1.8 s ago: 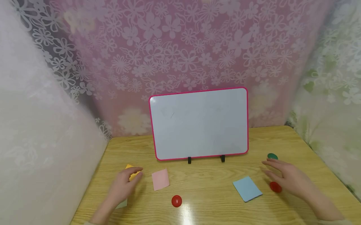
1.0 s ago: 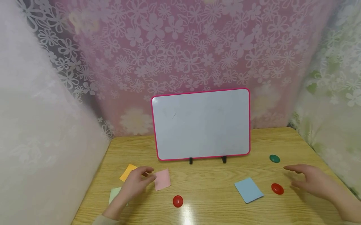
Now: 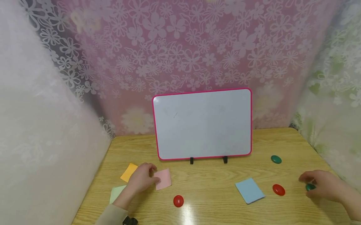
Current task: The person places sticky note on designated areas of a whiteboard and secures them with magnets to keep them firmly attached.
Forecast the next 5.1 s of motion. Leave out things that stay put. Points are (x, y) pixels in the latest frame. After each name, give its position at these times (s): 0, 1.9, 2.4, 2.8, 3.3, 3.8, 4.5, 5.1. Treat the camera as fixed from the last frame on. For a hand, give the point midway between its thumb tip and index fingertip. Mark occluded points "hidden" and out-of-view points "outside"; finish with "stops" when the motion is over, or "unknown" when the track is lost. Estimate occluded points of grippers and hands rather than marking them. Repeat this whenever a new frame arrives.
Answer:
round green magnet: (310, 187) hidden hidden (309, 187) (308, 187) (304, 185) (303, 184) (300, 180)

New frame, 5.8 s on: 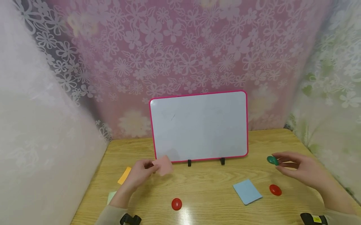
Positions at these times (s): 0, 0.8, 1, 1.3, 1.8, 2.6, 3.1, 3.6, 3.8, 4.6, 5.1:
pink sticky note: (163, 166) (177, 154) (182, 152) (185, 151) (183, 145) (176, 138) (176, 134) (177, 130) (176, 127) (174, 124) (172, 122)
round green magnet: (273, 161) (243, 151) (234, 148) (222, 146) (203, 142) (193, 131) (190, 128) (185, 125) (183, 122) (179, 115) (176, 113)
left hand: (163, 166) (177, 153) (181, 152) (184, 148) (180, 141) (175, 135) (174, 129) (175, 125) (175, 123) (175, 117) (173, 115)
right hand: (277, 161) (245, 151) (236, 150) (225, 148) (206, 145) (196, 133) (193, 129) (187, 126) (185, 123) (182, 116) (179, 115)

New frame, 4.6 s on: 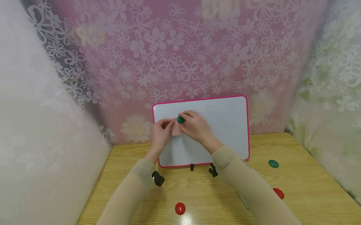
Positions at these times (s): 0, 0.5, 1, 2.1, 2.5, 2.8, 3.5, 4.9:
left hand: (177, 121) (175, 119) (174, 118) (174, 118) (174, 118) (174, 118) (172, 119) (176, 140)
right hand: (184, 120) (181, 119) (180, 117) (179, 116) (179, 116) (179, 116) (182, 117) (200, 136)

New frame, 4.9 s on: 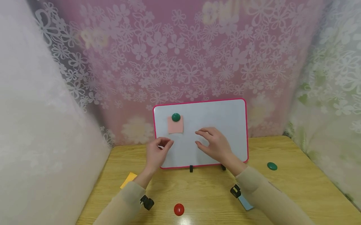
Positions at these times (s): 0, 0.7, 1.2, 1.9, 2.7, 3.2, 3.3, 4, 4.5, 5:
left hand: (176, 141) (180, 157) (184, 168) (176, 181) (157, 185) (149, 186) (147, 187) (141, 191) (134, 194) (128, 197)
right hand: (200, 137) (209, 147) (212, 152) (224, 157) (245, 161) (254, 162) (256, 162) (265, 163) (273, 164) (275, 165)

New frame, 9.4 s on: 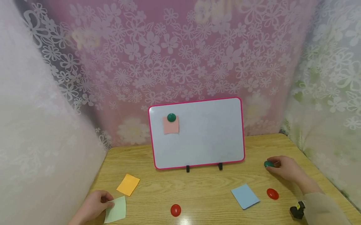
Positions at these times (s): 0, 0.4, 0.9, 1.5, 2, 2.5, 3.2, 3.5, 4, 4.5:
light green sticky note: (116, 209) (116, 208) (119, 205) (125, 201) (130, 196) (139, 191) (157, 185) (164, 184) (171, 182) (177, 180)
round green magnet: (269, 164) (269, 165) (269, 165) (266, 162) (264, 160) (258, 158) (250, 156) (248, 155) (243, 154) (236, 154)
left hand: (118, 201) (119, 199) (120, 196) (126, 192) (131, 187) (140, 182) (158, 177) (165, 176) (172, 175) (178, 173)
right hand: (269, 164) (269, 164) (270, 164) (266, 162) (264, 160) (259, 157) (252, 155) (249, 155) (244, 155) (237, 155)

